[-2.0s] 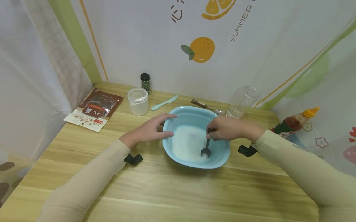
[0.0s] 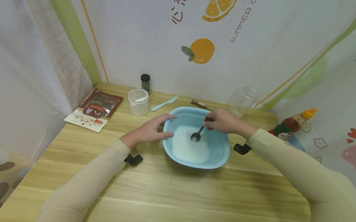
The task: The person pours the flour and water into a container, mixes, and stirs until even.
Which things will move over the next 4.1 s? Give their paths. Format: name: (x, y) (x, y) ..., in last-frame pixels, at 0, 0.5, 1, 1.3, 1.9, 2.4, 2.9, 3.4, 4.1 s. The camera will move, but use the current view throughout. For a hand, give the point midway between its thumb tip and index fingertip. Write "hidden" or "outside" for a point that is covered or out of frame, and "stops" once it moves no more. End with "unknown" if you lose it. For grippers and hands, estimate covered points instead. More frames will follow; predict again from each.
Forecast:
black spoon: (200, 132) (199, 136) (200, 129) (197, 130) (195, 131) (186, 124) (186, 147) (188, 123) (187, 146)
right hand: (204, 126) (202, 131) (205, 124) (202, 126) (200, 124) (191, 122) (190, 140) (193, 122) (190, 139)

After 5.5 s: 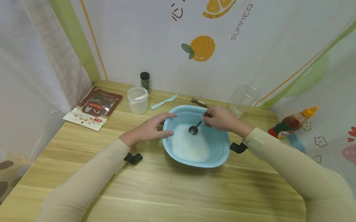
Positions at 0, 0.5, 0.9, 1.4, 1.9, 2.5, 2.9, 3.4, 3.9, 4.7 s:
black spoon: (198, 125) (190, 137) (188, 132) (182, 135) (194, 126) (188, 129) (186, 138) (197, 134) (201, 132) (191, 142)
right hand: (203, 122) (196, 131) (193, 128) (188, 131) (198, 124) (193, 126) (193, 129) (203, 128) (206, 126) (196, 133)

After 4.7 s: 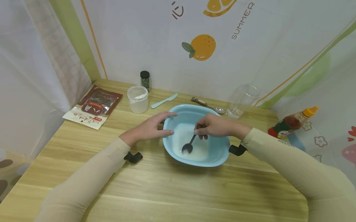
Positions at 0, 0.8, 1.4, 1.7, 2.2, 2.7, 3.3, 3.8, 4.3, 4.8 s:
black spoon: (191, 142) (195, 141) (209, 125) (208, 141) (211, 132) (209, 123) (207, 141) (208, 124) (203, 144) (205, 127)
right hand: (196, 132) (199, 131) (211, 120) (210, 134) (212, 126) (211, 121) (209, 134) (212, 122) (206, 140) (208, 126)

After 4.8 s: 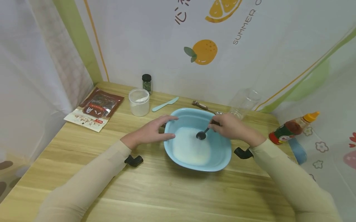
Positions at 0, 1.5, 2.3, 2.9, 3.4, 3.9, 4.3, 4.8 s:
black spoon: (206, 131) (192, 134) (197, 148) (206, 128) (194, 146) (204, 127) (208, 134) (191, 140)
right hand: (209, 130) (196, 131) (200, 141) (207, 126) (197, 140) (206, 125) (210, 129) (197, 136)

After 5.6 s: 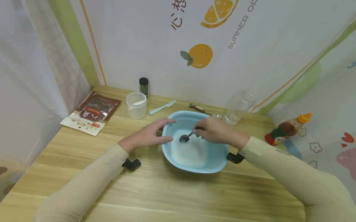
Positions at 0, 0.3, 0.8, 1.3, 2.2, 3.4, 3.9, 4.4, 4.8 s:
black spoon: (190, 135) (202, 141) (190, 132) (208, 138) (193, 127) (197, 144) (191, 126) (192, 152) (189, 127)
right hand: (194, 133) (204, 134) (194, 132) (208, 134) (196, 128) (199, 136) (195, 126) (194, 143) (192, 126)

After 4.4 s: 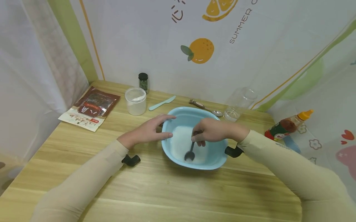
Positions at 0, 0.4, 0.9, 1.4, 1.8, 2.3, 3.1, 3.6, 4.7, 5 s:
black spoon: (192, 149) (189, 124) (198, 143) (194, 123) (197, 143) (198, 124) (195, 126) (189, 143) (185, 145) (183, 128)
right hand: (194, 140) (192, 123) (199, 135) (198, 121) (198, 135) (200, 122) (198, 124) (193, 135) (188, 138) (187, 126)

